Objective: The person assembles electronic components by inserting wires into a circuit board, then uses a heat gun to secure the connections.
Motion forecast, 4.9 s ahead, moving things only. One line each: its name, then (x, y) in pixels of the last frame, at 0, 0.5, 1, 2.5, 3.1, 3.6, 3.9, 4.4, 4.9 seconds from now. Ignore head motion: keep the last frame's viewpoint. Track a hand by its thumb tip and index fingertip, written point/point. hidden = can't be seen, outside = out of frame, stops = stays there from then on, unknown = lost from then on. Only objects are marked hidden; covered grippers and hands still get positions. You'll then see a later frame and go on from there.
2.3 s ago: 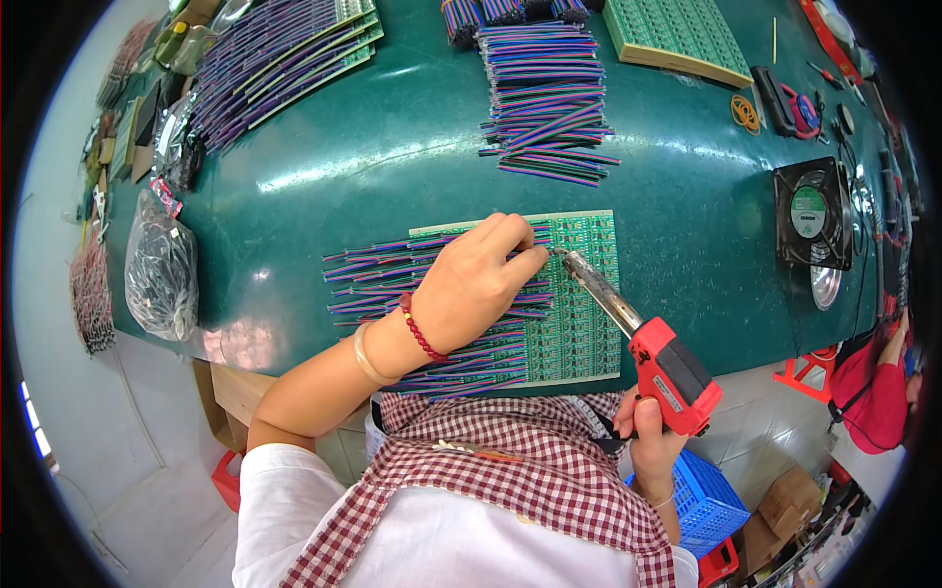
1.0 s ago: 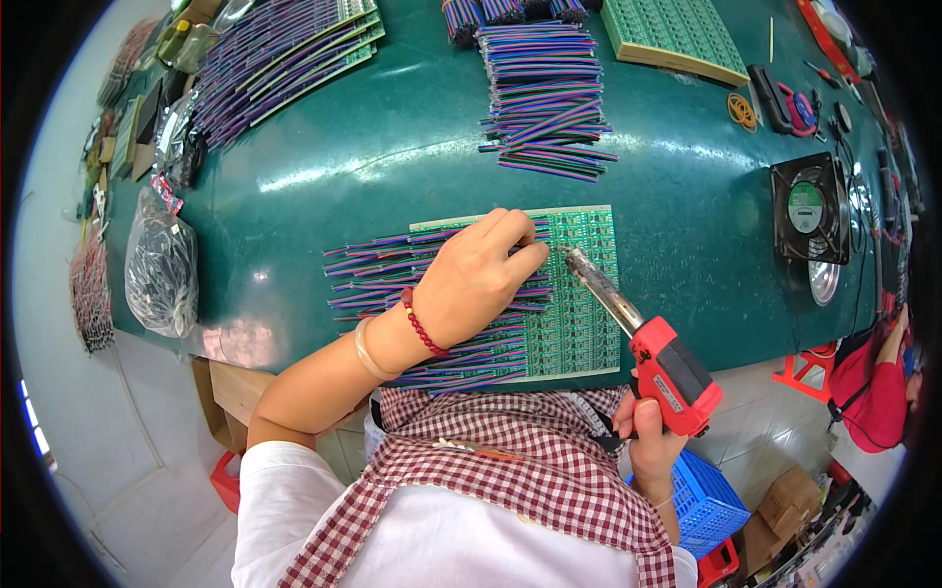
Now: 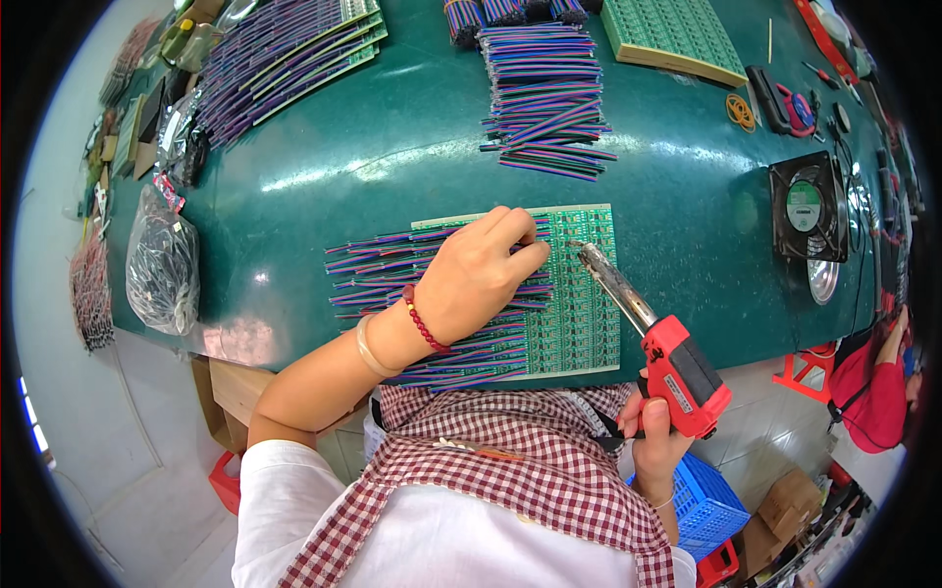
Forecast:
red soldering gun: (674, 365) (688, 370) (680, 373) (662, 372) (662, 377) (668, 380) (672, 378) (684, 384) (669, 387)
left hand: (523, 262)/(537, 251) (526, 276)/(529, 266) (527, 271)/(540, 260) (525, 274)/(535, 263) (525, 276)/(537, 265) (523, 275)/(536, 264) (525, 274)/(534, 265) (529, 293)/(529, 286) (526, 286)/(539, 273)
right hand: (655, 399)/(649, 368) (669, 405)/(661, 370) (664, 408)/(657, 373) (644, 408)/(637, 385) (634, 412)/(628, 387) (645, 414)/(640, 382) (653, 413)/(647, 377) (665, 419)/(658, 379) (649, 421)/(642, 386)

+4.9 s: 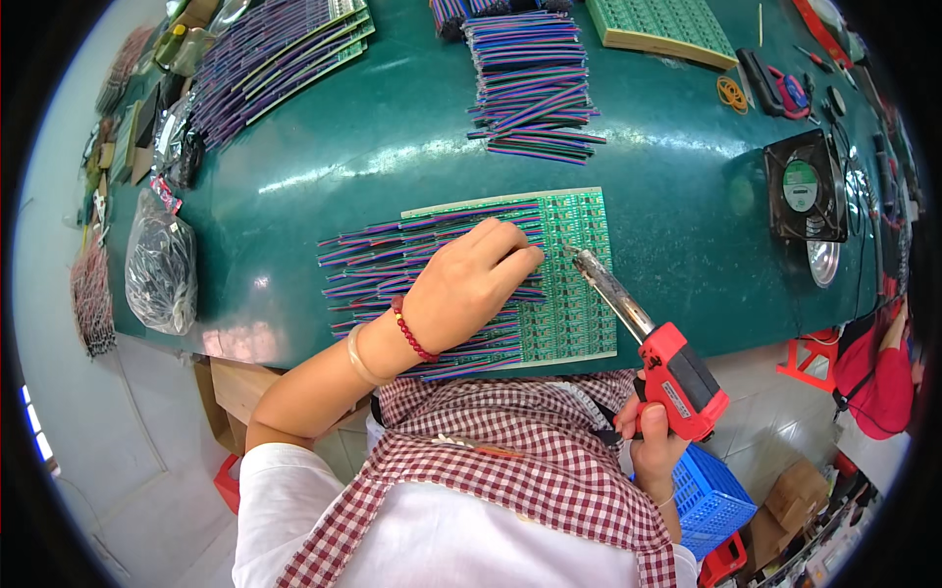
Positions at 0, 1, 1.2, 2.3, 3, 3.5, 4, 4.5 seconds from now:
left hand: (521, 271)/(534, 258) (519, 273)/(530, 260) (519, 274)/(531, 260) (518, 277)/(530, 263) (518, 278)/(517, 273) (519, 279)/(531, 268) stops
right hand: (653, 406)/(645, 372) (645, 405)/(628, 405) (642, 404)/(626, 408) (639, 412)/(623, 417) unknown

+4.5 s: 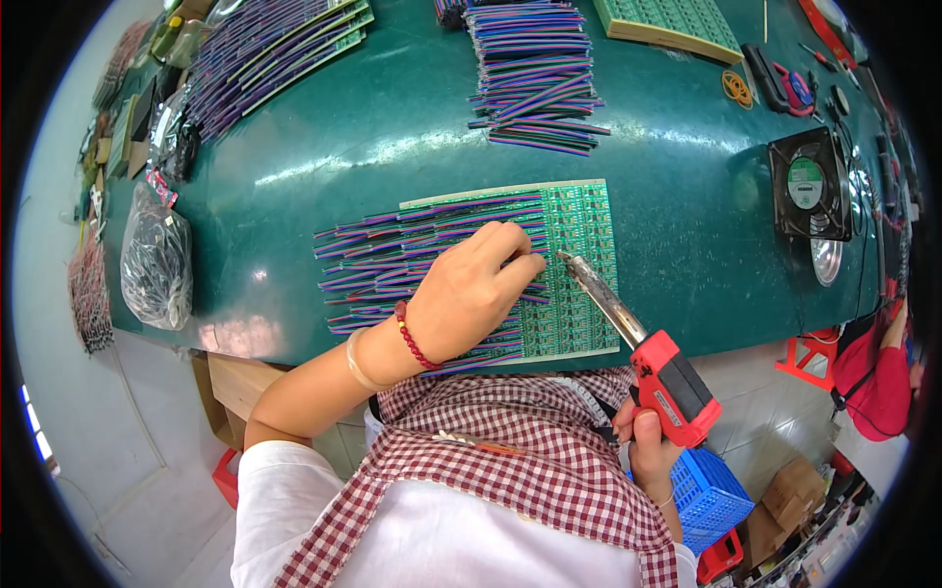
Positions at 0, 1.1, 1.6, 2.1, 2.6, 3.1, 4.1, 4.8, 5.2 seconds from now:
left hand: (521, 278)/(537, 263) (520, 280)/(527, 270) (518, 277)/(533, 264) (518, 279)/(528, 268) (522, 303)/(538, 289) (515, 284)/(536, 270) stops
right hand: (640, 417)/(637, 379) (641, 414)/(625, 415) (648, 416)/(643, 379) (654, 415)/(648, 375) (663, 415)/(656, 376) (641, 415)/(626, 416) stops

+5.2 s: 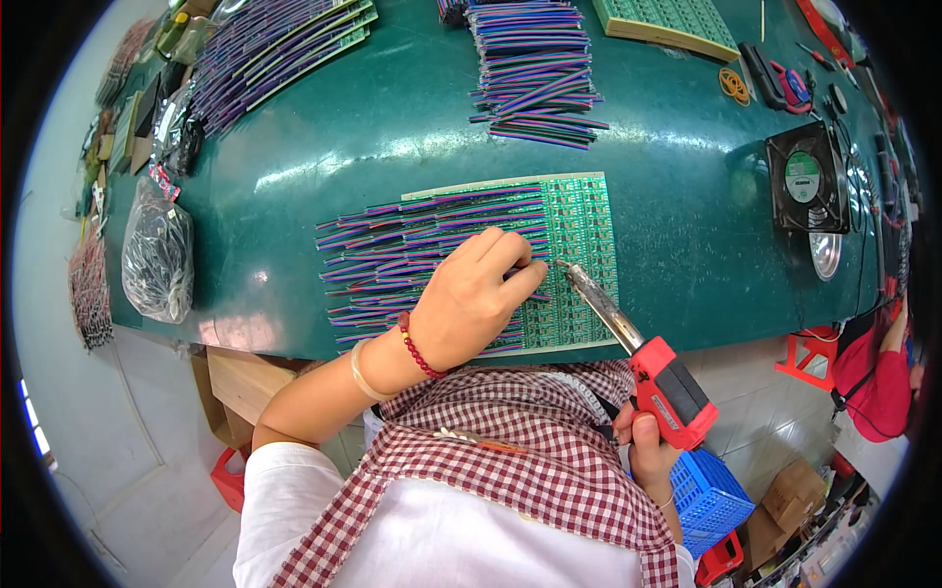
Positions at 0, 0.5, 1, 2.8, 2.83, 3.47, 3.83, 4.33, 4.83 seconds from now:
red soldering gun: (662, 382) (665, 387) (664, 387) (686, 387) (687, 389) (661, 391) stops
left hand: (515, 284)/(540, 269) (514, 284)/(539, 269) (514, 284)/(537, 270) (511, 275)/(518, 269) (512, 275)/(519, 268) (518, 291)/(539, 276) stops
right hand: (636, 417)/(625, 415) (642, 422)/(638, 390) (640, 420)/(626, 411) (667, 421)/(658, 381) (668, 421)/(658, 381) (639, 424)/(624, 424) (628, 425)/(624, 404) (633, 424)/(622, 425) (631, 424)/(620, 425)

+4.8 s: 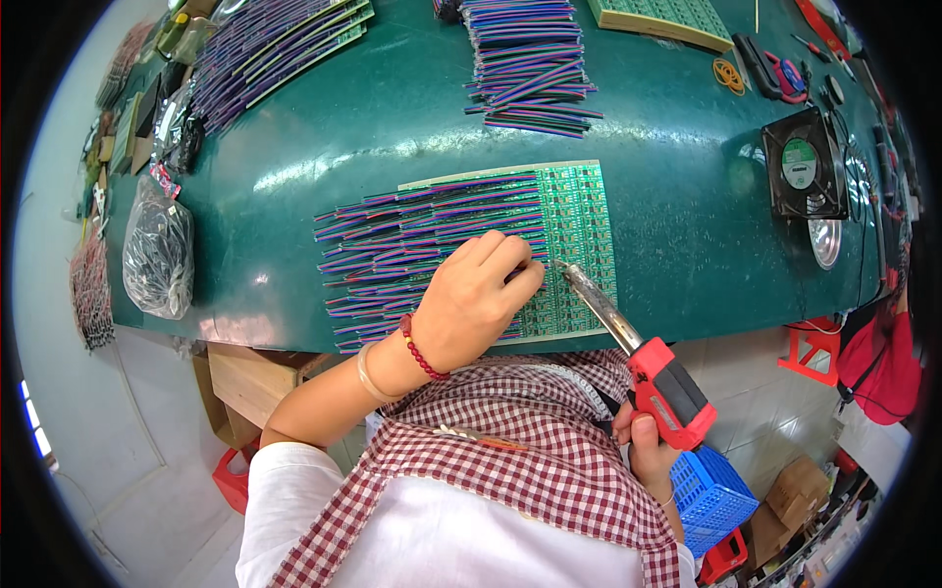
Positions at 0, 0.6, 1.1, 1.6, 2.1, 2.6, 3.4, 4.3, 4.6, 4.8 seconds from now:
red soldering gun: (661, 384) (658, 385) (659, 388) (666, 388) (678, 389) (682, 392) (664, 392) (661, 313) (627, 311) (617, 304)
short multicolored ribbon wire: hidden hidden hidden hidden hidden (529, 277) (514, 280) (550, 327) (549, 327) (545, 334)
right hand: (633, 416)/(622, 418) (634, 421)/(634, 387) (627, 427)/(628, 392) (644, 420)/(624, 422) (654, 426)/(646, 385) (659, 430)/(650, 388) (642, 427)/(622, 424) (626, 363)/(629, 334) (584, 362)/(607, 339) (580, 350)/(597, 316)

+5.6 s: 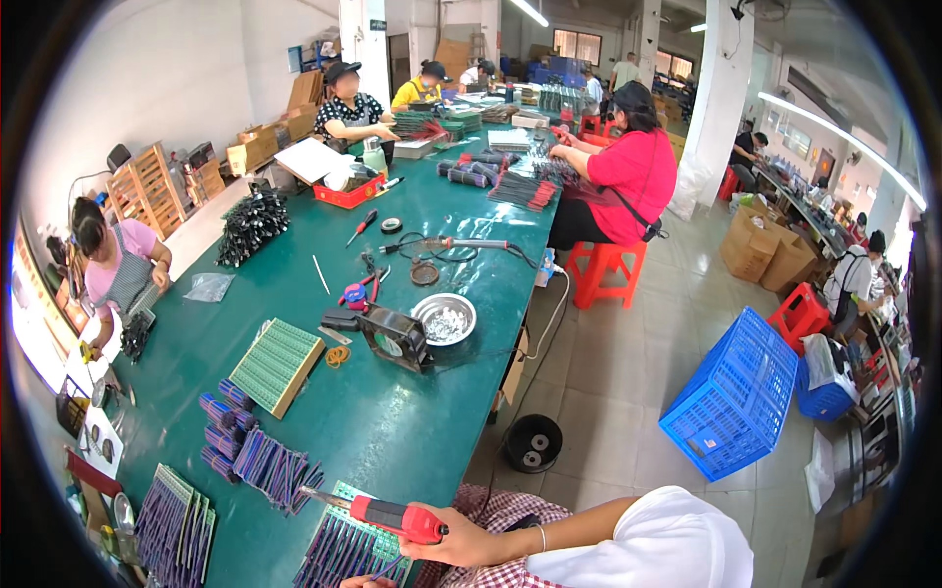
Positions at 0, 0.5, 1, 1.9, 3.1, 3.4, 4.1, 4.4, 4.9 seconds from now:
red soldering gun: (389, 516) (387, 512) (370, 523) (383, 501) (416, 489) (421, 483) (430, 450) (418, 468) (412, 468)
short multicolored ribbon wire: (388, 574) (385, 585) outside (387, 576) (419, 573) (410, 557) (405, 537) (417, 526) hidden
left hand: (367, 582)/(371, 582) outside outside (375, 587)/outside outside (392, 575)/(396, 579) (402, 565)/(393, 562) (427, 534)/(411, 529) (430, 537)/(420, 535)
right hand: (402, 550)/(397, 527) (398, 548)/(392, 522) (385, 559)/(380, 531) (392, 543)/(394, 525) (427, 533)/(431, 523) (424, 525)/(428, 517) (431, 494)/(427, 466) (422, 508)/(427, 504) (425, 512)/(409, 483)

